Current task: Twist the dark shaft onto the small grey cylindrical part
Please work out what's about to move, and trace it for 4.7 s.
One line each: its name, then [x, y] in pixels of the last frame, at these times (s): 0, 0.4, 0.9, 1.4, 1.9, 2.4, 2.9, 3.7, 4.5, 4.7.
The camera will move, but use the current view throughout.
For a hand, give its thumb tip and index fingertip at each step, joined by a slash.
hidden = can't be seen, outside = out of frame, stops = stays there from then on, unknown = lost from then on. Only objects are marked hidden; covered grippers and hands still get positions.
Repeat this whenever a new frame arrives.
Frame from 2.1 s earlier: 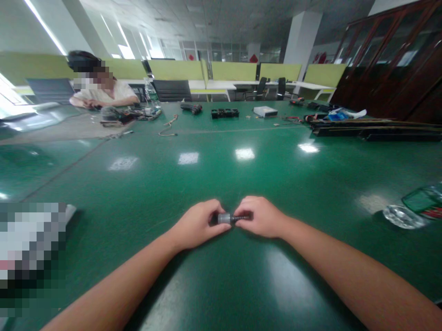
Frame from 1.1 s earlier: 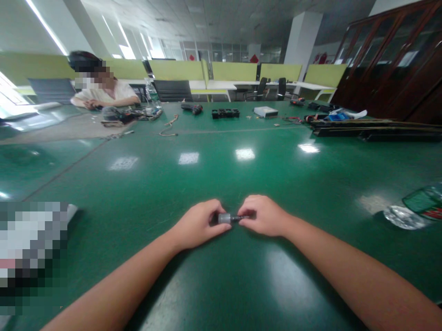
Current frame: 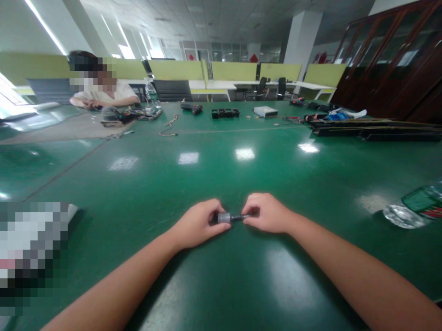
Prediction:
right hand: [246, 221]/[244, 219] [248, 221]/[246, 219] [250, 220]/[248, 219] [254, 218]/[252, 217] [252, 219]/[250, 217] [247, 224]/[232, 209] [240, 224]/[235, 215] [236, 221]/[233, 219] stops

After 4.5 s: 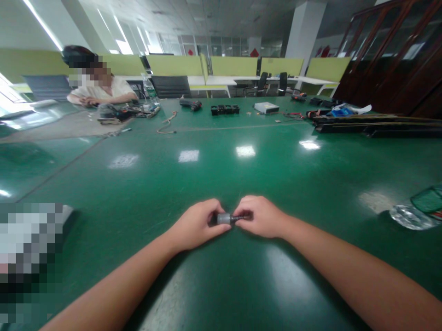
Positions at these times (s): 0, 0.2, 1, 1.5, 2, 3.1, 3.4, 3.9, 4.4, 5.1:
right hand: [238, 222]/[235, 221] [238, 223]/[235, 221] [240, 223]/[238, 222] [242, 223]/[240, 222] [244, 224]/[242, 222] [247, 222]/[245, 221] [248, 222]/[247, 220] [252, 221]/[248, 219] [257, 217]/[254, 214] [248, 223]/[235, 207]

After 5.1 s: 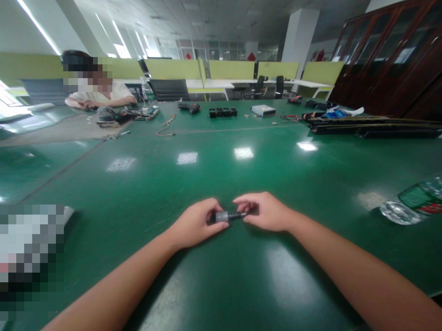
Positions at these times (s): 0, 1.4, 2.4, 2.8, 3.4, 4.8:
right hand: [245, 220]/[233, 206] [234, 221]/[230, 219] [237, 221]/[232, 220] [238, 221]/[233, 220] [237, 222]/[233, 220] [241, 221]/[237, 219]

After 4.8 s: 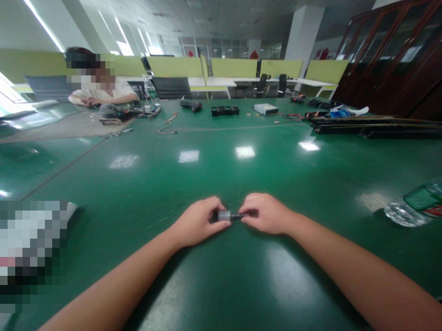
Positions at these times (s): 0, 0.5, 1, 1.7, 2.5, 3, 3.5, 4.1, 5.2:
right hand: [243, 220]/[239, 218] [245, 219]/[241, 218] [246, 219]/[243, 218] [249, 219]/[245, 218] [252, 218]/[248, 218] [255, 217]/[251, 216] [254, 217]/[250, 216] [243, 219]/[232, 203] [237, 219]/[232, 217]

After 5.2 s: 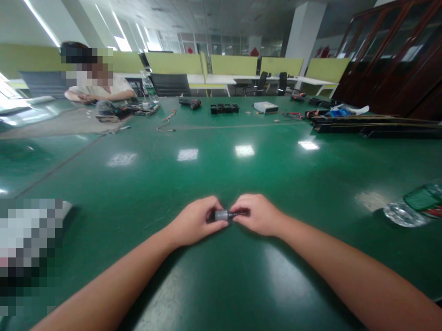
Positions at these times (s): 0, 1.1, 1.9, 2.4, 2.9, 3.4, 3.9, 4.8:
right hand: [234, 219]/[230, 217] [239, 220]/[230, 219] [239, 220]/[232, 219] [239, 222]/[233, 219] [238, 222]/[234, 220] [238, 221]/[235, 219] [240, 221]/[236, 219] [244, 219]/[241, 218]

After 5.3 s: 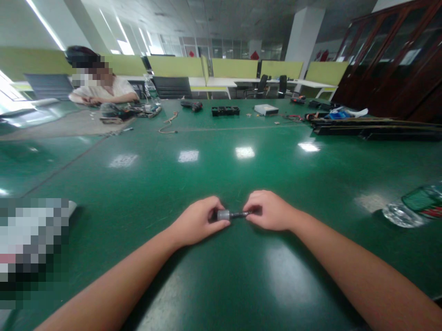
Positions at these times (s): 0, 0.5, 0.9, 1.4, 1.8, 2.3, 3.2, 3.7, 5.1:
right hand: [248, 218]/[244, 216] [250, 217]/[246, 216] [252, 216]/[247, 215] [257, 213]/[252, 213] [254, 215]/[249, 214] [248, 218]/[237, 205] [237, 219]/[231, 217] [238, 220]/[231, 217] [241, 219]/[235, 218]

